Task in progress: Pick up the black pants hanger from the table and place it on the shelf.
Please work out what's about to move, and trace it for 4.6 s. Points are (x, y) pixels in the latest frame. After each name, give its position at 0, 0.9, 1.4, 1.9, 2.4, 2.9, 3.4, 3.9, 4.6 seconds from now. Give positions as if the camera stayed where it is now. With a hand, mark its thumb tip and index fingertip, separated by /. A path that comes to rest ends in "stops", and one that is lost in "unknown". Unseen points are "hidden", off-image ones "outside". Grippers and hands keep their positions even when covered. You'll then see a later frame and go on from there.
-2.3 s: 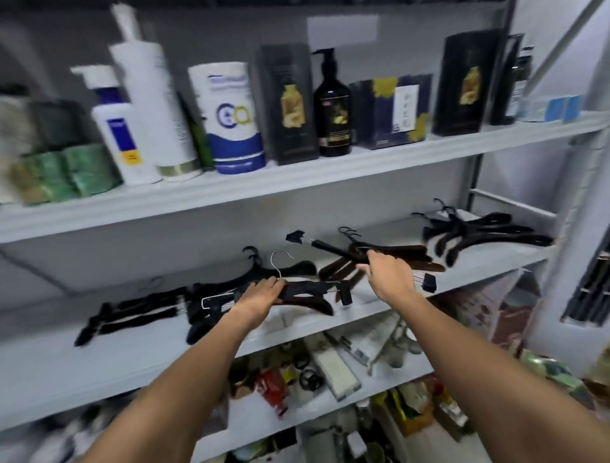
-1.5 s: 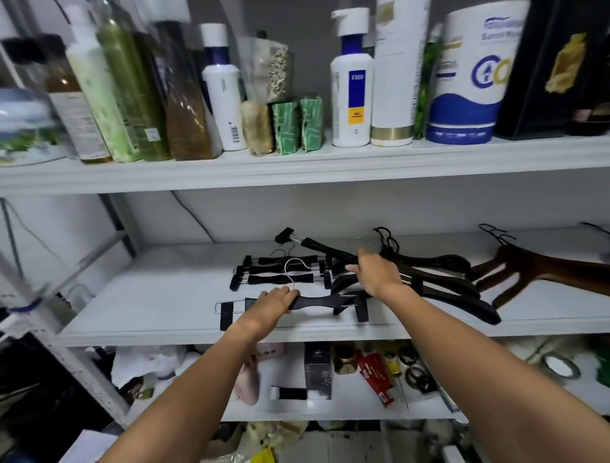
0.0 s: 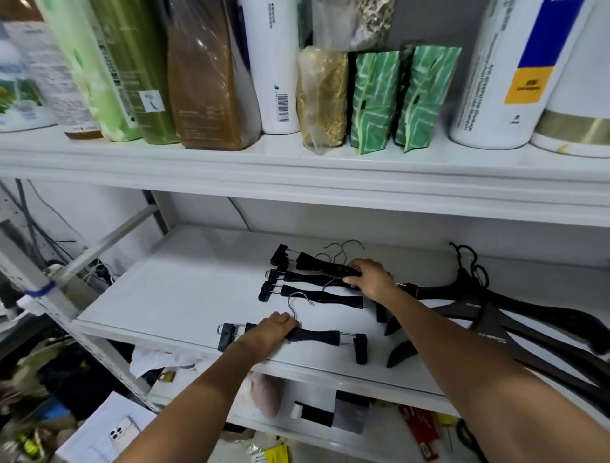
black pants hanger with clips: (294, 334) (292, 333) (292, 333) (292, 333) (292, 333) (292, 333) (292, 333) (291, 338) (315, 300)
black pants hanger with gold logo: (335, 269) (314, 277) (311, 280) (317, 266) (314, 292) (313, 298) (311, 296) (312, 307) (312, 313)
left hand: (283, 332)/(300, 318) (321, 229)/(308, 233) (308, 241)/(316, 243) (307, 274)/(313, 254) (297, 286)/(303, 279) (296, 291)/(303, 286) (291, 293)/(300, 289) (274, 296)/(293, 289) (277, 261)/(284, 259)
right hand: (345, 278)/(348, 268) (322, 278)/(328, 269) (323, 282)/(323, 268) (332, 266)/(332, 257) (324, 298)/(326, 282) (336, 303)/(327, 286) (328, 331)/(322, 304) (310, 338)/(308, 325) (345, 316)/(342, 304)

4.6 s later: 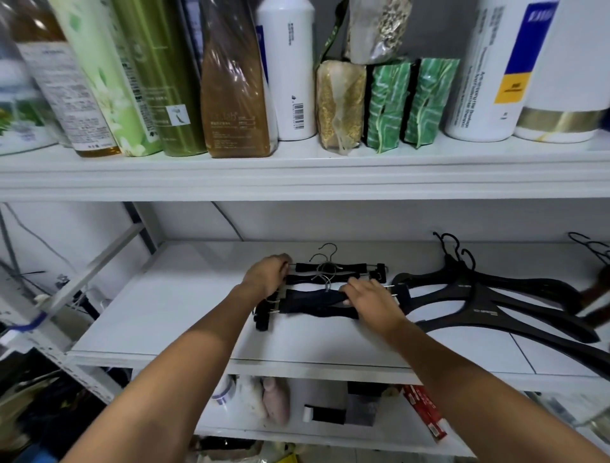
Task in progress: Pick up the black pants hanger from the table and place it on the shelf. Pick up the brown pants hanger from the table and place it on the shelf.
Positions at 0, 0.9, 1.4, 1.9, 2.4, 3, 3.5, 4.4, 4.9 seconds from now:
black pants hanger with clips: (324, 298) (328, 271) (291, 257) (288, 258) (313, 307) (316, 315) (319, 298) (309, 284) hidden
left hand: (283, 265)/(288, 262) (327, 284)/(327, 270) (295, 257)/(295, 250) (282, 256)/(290, 254) (304, 303)/(302, 280) (307, 318)/(309, 295) (316, 301)/(313, 280) (449, 263)/(448, 259) outside
right hand: (354, 309)/(350, 298) (340, 281)/(337, 260) (298, 302)/(307, 273) (296, 270)/(300, 269) (327, 309)/(331, 300) (317, 327)/(336, 295) (323, 304)/(339, 279) (464, 275)/(477, 258) outside

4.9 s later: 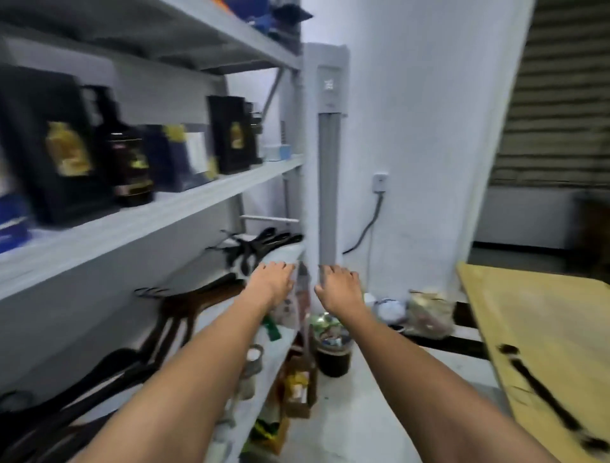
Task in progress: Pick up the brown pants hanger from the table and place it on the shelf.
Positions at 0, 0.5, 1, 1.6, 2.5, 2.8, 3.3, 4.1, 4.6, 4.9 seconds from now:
black pants hanger with clips: (547, 396) (547, 396) (547, 396) (553, 383) (567, 385) (577, 384) (584, 385) (533, 298) (440, 248) (378, 257)
brown wooden pants hanger: hidden outside outside outside outside outside outside outside (494, 222) (419, 226)
left hand: (292, 276)/(290, 264) (475, 302)/(477, 290) (547, 339)/(558, 335) (550, 390)/(563, 388) (566, 385)/(577, 394) (581, 388)/(587, 395) (588, 392)/(598, 399) (538, 305)/(542, 304) (444, 253)/(447, 252) (381, 261)/(382, 259)
right hand: (317, 283)/(322, 267) (535, 335)/(547, 317) outside outside outside outside outside outside (495, 222)/(500, 216) (421, 227)/(424, 221)

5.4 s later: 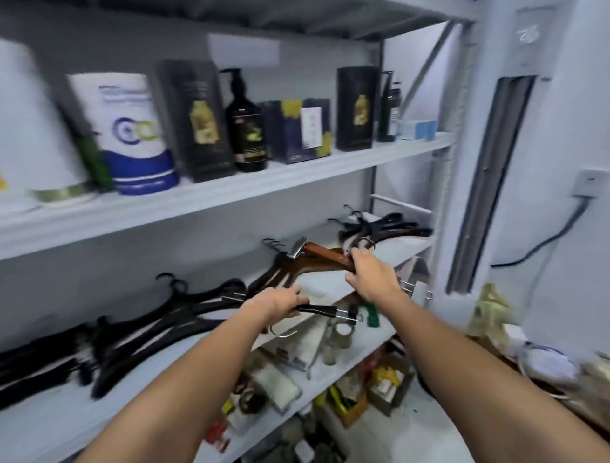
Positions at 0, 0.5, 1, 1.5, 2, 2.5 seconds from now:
black pants hanger with clips: (289, 306) (110, 395) outside outside outside outside
brown wooden pants hanger: (351, 263) (149, 345) (8, 382) outside outside outside
left hand: (299, 309)/(304, 302) (115, 400)/(131, 383) outside outside outside outside
right hand: (346, 271)/(352, 256) (168, 344)/(177, 323) (35, 385)/(51, 363) (5, 410)/(11, 365) (19, 384)/(11, 365) (9, 403)/(12, 375)

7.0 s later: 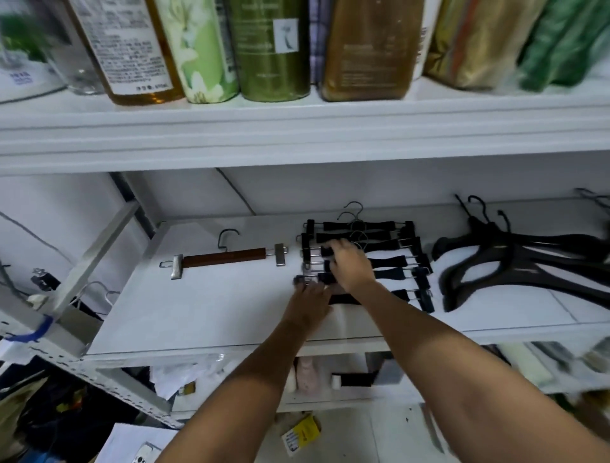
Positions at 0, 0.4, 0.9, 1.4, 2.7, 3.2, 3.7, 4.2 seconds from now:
black pants hanger with clips: (355, 298) (366, 296) (373, 273) (402, 275) (374, 284) (379, 292) (378, 289) (369, 279)
left hand: (328, 302)/(327, 283) (340, 296)/(337, 283) (359, 234)/(356, 221) (380, 244)/(388, 242) (357, 288)/(347, 264) (360, 296)/(357, 272) (361, 282)/(357, 260) (515, 258)/(511, 232)
right hand: (334, 259)/(328, 244) (367, 307)/(375, 293) (372, 272)/(370, 252) (404, 273)/(400, 258) (375, 293)/(374, 281) (382, 295)/(381, 272) (379, 297)/(385, 255) (536, 262)/(556, 236)

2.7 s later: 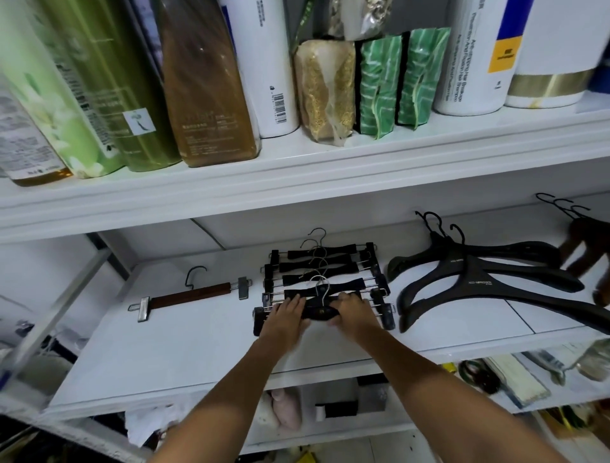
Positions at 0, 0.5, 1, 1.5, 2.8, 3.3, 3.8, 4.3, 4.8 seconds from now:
black pants hanger with clips: (321, 311) (326, 319) (322, 316) (308, 308) hidden hidden hidden hidden hidden
left hand: (309, 316)/(302, 292) (313, 324)/(311, 299) (312, 309)/(310, 288) (436, 276)/(435, 250) unknown
right hand: (329, 319)/(330, 306) (336, 321)/(336, 297) (331, 323)/(337, 280) (454, 279)/(474, 251) unknown

